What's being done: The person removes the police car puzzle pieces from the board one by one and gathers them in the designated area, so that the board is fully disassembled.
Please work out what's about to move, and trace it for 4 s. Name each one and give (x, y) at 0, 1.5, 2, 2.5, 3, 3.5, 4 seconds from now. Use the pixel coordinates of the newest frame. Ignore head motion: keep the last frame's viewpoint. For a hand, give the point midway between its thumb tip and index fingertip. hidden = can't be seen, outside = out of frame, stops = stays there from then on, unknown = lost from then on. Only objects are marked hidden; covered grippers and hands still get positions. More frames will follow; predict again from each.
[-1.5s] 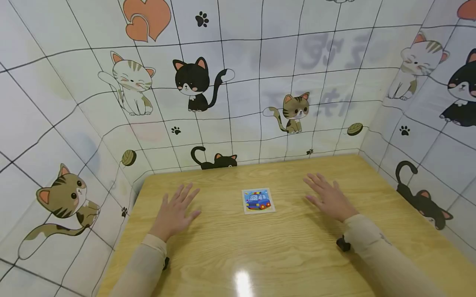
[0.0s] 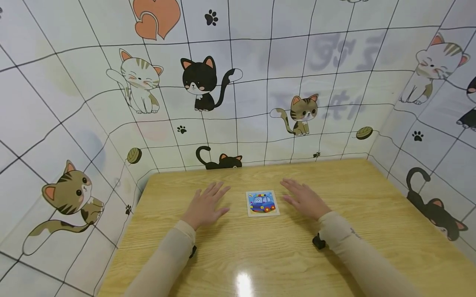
left hand: (233, 197) (250, 201) (255, 204) stops
right hand: (285, 190) (274, 195) (271, 196) stops

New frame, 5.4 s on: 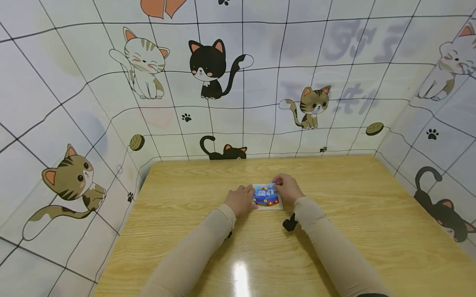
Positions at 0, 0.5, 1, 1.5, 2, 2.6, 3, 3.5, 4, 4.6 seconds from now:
light blue corner puzzle piece: (274, 186) (280, 186) (292, 186) (306, 185) (319, 185) (332, 186) (335, 185) stops
right hand: (276, 185) (284, 183) (296, 182) (310, 181) (324, 181) (337, 182) (339, 182) (340, 183) (341, 180) (327, 173)

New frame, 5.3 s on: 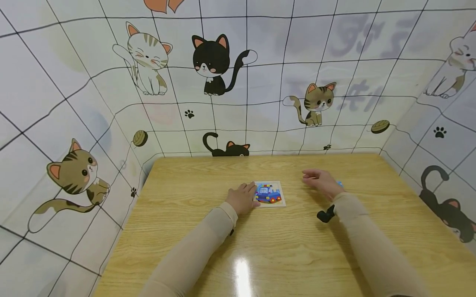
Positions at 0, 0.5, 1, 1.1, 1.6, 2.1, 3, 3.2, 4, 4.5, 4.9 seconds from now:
right hand: (306, 176) (294, 179) (285, 181) (284, 181) (277, 182) (273, 184) stops

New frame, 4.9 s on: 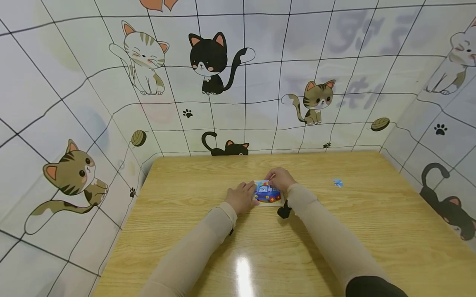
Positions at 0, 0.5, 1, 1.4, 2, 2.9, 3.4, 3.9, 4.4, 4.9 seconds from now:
puzzle piece with siren lights: (266, 183) (266, 182) (269, 181) (271, 180) (277, 179) (303, 179) (316, 181) (316, 181) (320, 182) (321, 182)
right hand: (270, 182) (270, 181) (274, 179) (274, 180) (280, 180) (305, 179) (318, 181) (319, 182) (323, 183) (325, 184)

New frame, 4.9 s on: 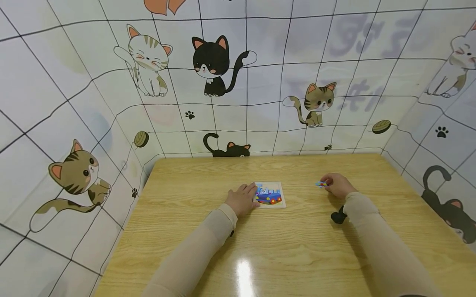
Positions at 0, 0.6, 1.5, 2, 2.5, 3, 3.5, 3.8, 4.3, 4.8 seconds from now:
right hand: (326, 186) (317, 176) (263, 187) (263, 187) (263, 183) (262, 184) (261, 186) (261, 186) (263, 185) (266, 182)

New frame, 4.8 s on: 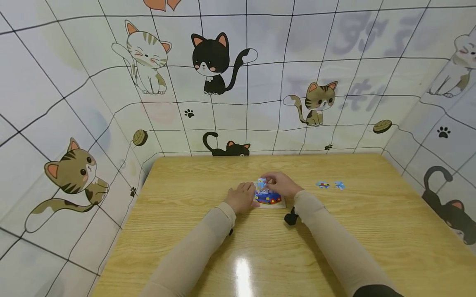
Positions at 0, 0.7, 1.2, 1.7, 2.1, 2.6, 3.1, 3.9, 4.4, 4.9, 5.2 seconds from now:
light blue corner puzzle piece: (261, 183) (281, 181) (293, 182) (299, 183) (303, 184) stops
right hand: (266, 182) (284, 179) (296, 180) (302, 181) (306, 183) (309, 183) (309, 183) (283, 189) (280, 195) stops

